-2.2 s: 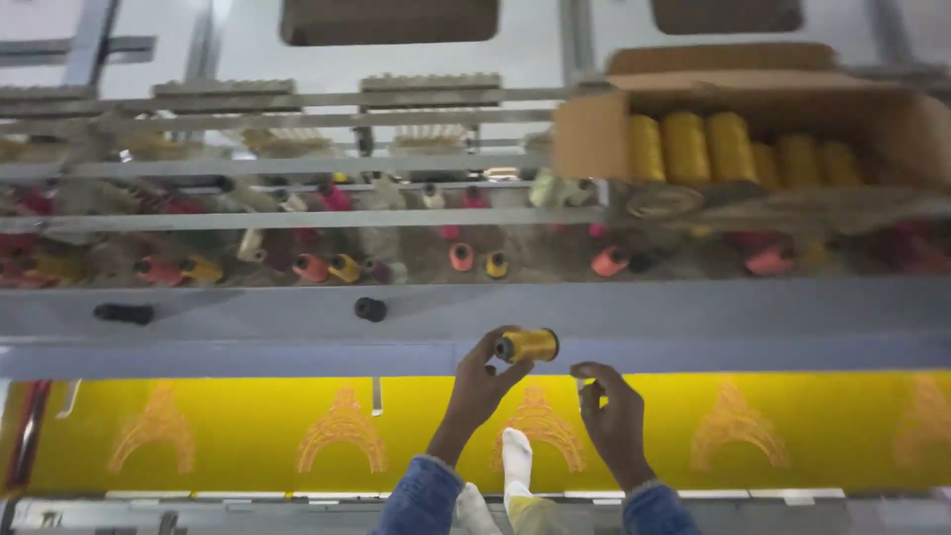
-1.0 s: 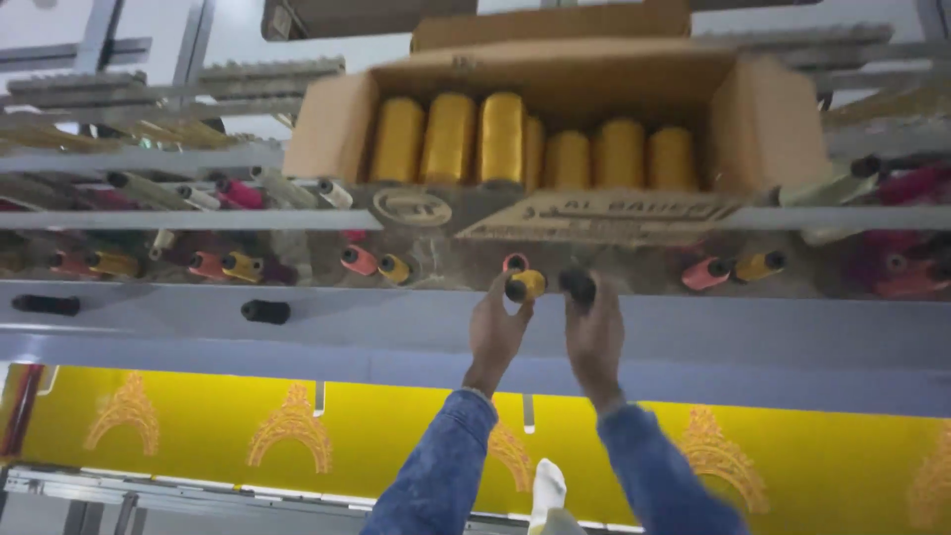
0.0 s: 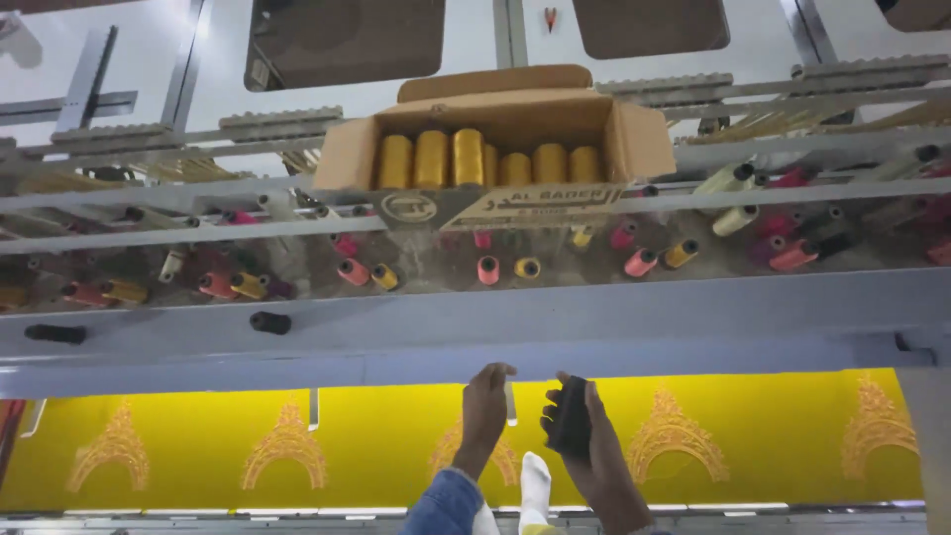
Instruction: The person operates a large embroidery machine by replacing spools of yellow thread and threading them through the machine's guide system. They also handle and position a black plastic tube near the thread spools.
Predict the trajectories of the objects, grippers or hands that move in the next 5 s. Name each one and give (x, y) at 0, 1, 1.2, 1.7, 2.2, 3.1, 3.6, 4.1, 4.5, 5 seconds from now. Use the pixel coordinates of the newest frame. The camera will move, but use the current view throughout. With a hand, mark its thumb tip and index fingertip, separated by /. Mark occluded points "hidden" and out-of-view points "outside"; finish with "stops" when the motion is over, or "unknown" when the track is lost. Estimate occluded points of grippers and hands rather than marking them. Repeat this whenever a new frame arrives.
black thread spool: (571, 416) (603, 501) (566, 396) (520, 341) (529, 363) (654, 510) outside outside (726, 469) (639, 430)
left hand: (499, 370)/(514, 372) (490, 373)/(501, 385) (488, 369)/(494, 373) (520, 357)/(526, 356) (500, 348)/(522, 341) (398, 373)/(419, 369) (428, 340)/(443, 331) (564, 333)/(563, 332) (511, 333)/(512, 332) (472, 315)/(472, 316)
right hand: (591, 385)/(560, 376) (596, 492)/(610, 450) (574, 393)/(591, 370) (502, 322)/(518, 283) (534, 365)/(548, 362) (622, 504)/(649, 487) outside/(635, 520) outside/(616, 532) (778, 430)/(715, 392) (612, 435)/(633, 431)

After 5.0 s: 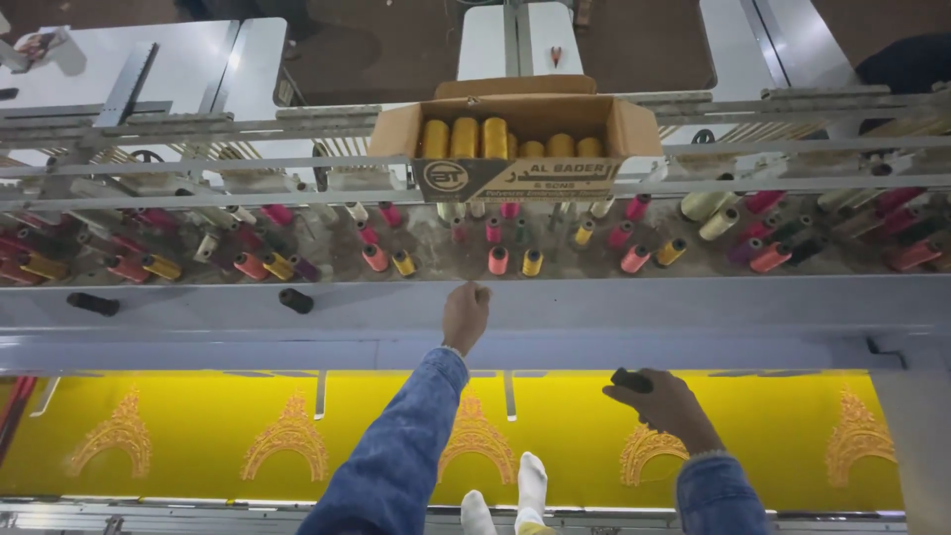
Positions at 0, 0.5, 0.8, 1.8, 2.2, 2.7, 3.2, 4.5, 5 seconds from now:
open cardboard box of yellow spools: (516, 146) (516, 146) (516, 146) (516, 146) (516, 146) (519, 146) (588, 149) (333, 152) (330, 156)
black thread spool: (633, 382) (654, 391) (592, 364) (542, 369) (600, 315) (572, 302) (106, 299) stops
yellow thread spool: (495, 138) (495, 138) (495, 138) (495, 138) (495, 138) (495, 138) (495, 138) (495, 138) (338, 118)
left hand: (485, 292)/(483, 294) (464, 281)/(463, 289) (533, 310)/(529, 351) (511, 328)/(502, 329) (435, 310)/(435, 295) (428, 144)/(404, 139) (468, 149)/(459, 142) (263, 150)/(272, 145) (134, 158)/(161, 155)
right hand: (609, 391)/(628, 392) (630, 399)/(662, 402) (565, 369)/(578, 357) (517, 356)/(524, 365) (586, 311)/(603, 304) (570, 307)/(577, 284) (711, 160)/(743, 113) (334, 124)/(348, 125) (243, 117)/(285, 108)

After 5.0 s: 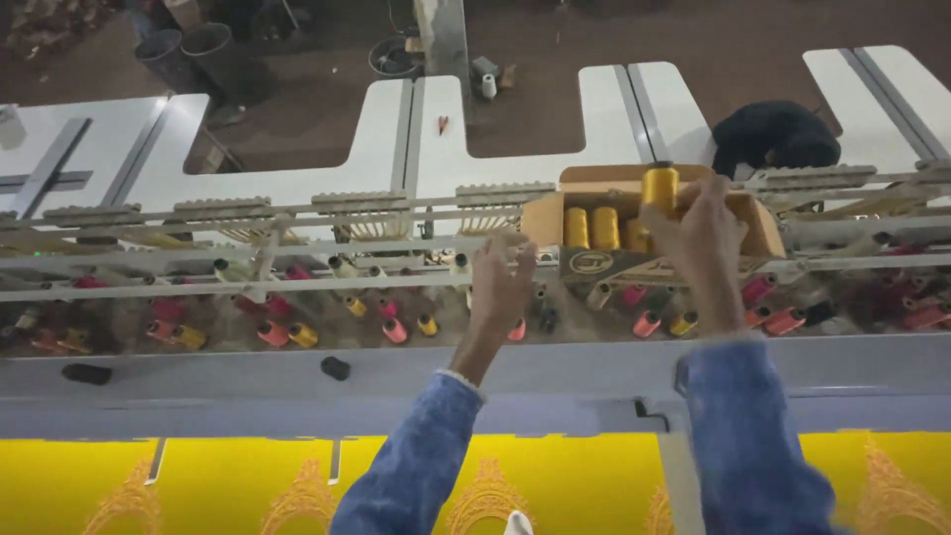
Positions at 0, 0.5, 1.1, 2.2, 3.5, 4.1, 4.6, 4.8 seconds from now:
yellow thread spool: (660, 198) (514, 362) (497, 404) (486, 398) (527, 444) (501, 412) (514, 343) (521, 330)
left hand: (531, 247)/(523, 240) (506, 361)/(523, 353) (496, 411)/(491, 398) (465, 419)/(500, 400) (513, 444)/(520, 451) (498, 407)/(488, 410) (520, 352)/(503, 343) (526, 343)/(511, 323)
right hand: (643, 207)/(685, 198) (574, 366)/(561, 322) (513, 527)/(505, 515) (597, 522)/(584, 522) outside/(602, 519) (619, 439)/(618, 409) (550, 316)/(563, 299) (549, 312)/(551, 312)

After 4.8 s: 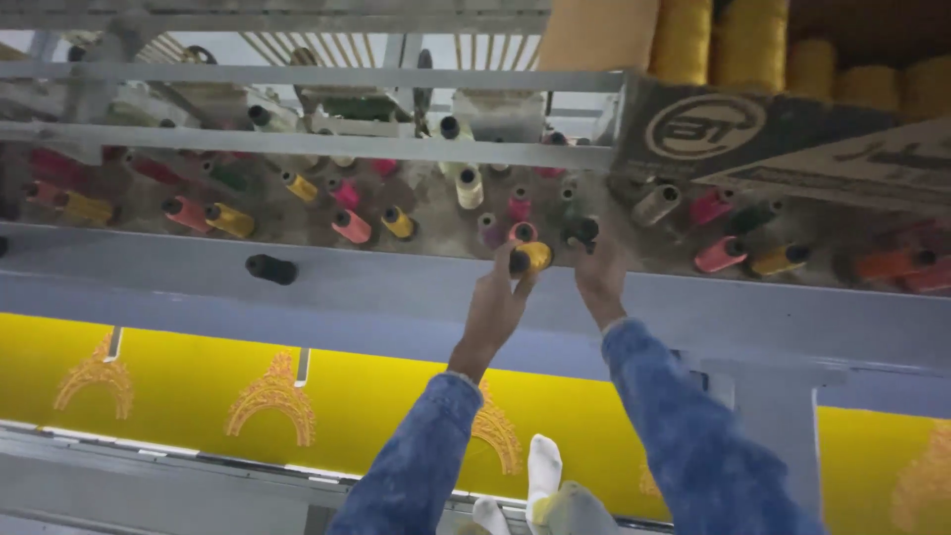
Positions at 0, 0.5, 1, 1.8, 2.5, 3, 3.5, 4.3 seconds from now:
yellow thread spool: (529, 259) (575, 238) (572, 249) stops
black thread spool: (581, 232) (606, 334) (629, 428) outside (582, 323) (558, 336) (847, 515) (713, 527)
left hand: (535, 276)/(517, 243) (577, 236)/(564, 233) (536, 349)/(553, 357) (569, 405)/(583, 414) (551, 357)/(547, 353) (537, 329)/(557, 336) (503, 380)/(523, 360) (406, 349)/(425, 332)
right hand: (578, 230)/(580, 230) (597, 350)/(621, 319) (647, 404)/(618, 380) (623, 506)/(617, 470) (569, 318)/(579, 286) (611, 353)/(618, 340) (889, 499)/(849, 437) (685, 534)/(705, 514)

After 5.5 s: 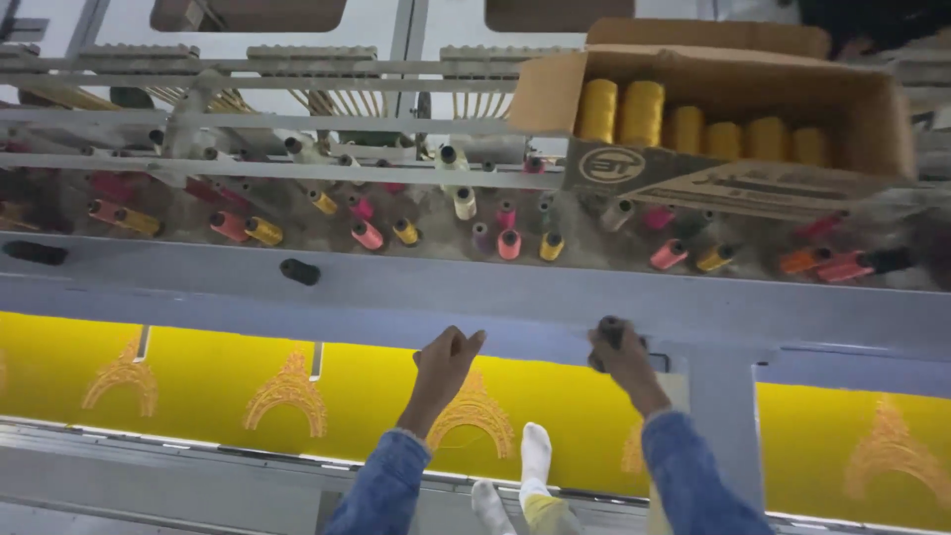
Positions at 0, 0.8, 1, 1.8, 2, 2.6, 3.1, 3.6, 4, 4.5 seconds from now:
open cardboard box of yellow spools: (721, 129) (721, 129) (721, 129) (721, 129) (721, 129) (721, 129) (696, 129) (899, 133) outside outside
black thread spool: (606, 340) hidden hidden (592, 292) stops
left hand: (484, 333)/(464, 355) (437, 316)/(449, 341) (432, 320)/(444, 342) (401, 316)/(412, 343) (399, 314)/(410, 343) (463, 217)/(464, 204) (550, 117)/(542, 113) (760, 124)/(734, 113) (879, 122)/(823, 112) (932, 115)/(883, 102)
right hand: (585, 332)/(603, 328) (561, 241)/(572, 228) (563, 238)/(563, 239) (738, 277)/(734, 282) (748, 280)/(750, 276) (696, 401)/(664, 385) (810, 398)/(784, 382) (868, 456)/(839, 435) outside outside

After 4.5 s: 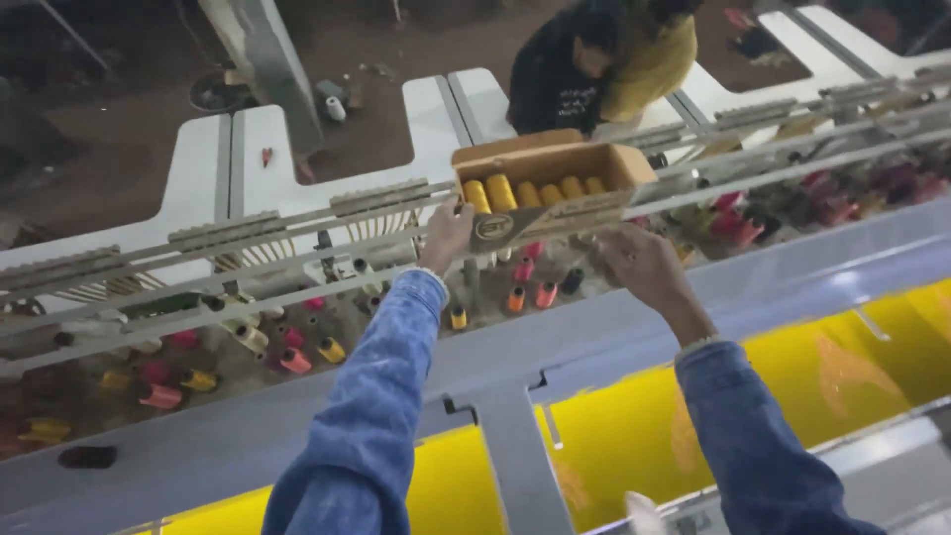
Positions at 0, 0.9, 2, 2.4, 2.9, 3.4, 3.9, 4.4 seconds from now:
open cardboard box of yellow spools: (544, 192) (633, 165) (688, 164) stops
yellow thread spool: (501, 193) (582, 172) (617, 197) (580, 280) (574, 375) (632, 374) (685, 367) (665, 309)
left hand: (470, 204)/(461, 199) (574, 175)/(551, 177) (709, 228)/(649, 183) (667, 277)/(635, 268) (663, 367)/(638, 367) (676, 368)/(722, 354) (750, 390)/(721, 356) (720, 318)/(725, 292)
right hand: (596, 244)/(597, 229) (599, 172)/(611, 164) (702, 261)/(651, 227) (735, 288)/(723, 306) (794, 380)/(772, 386) (742, 428)/(729, 440) (773, 382)/(754, 384) (748, 359)/(726, 369)

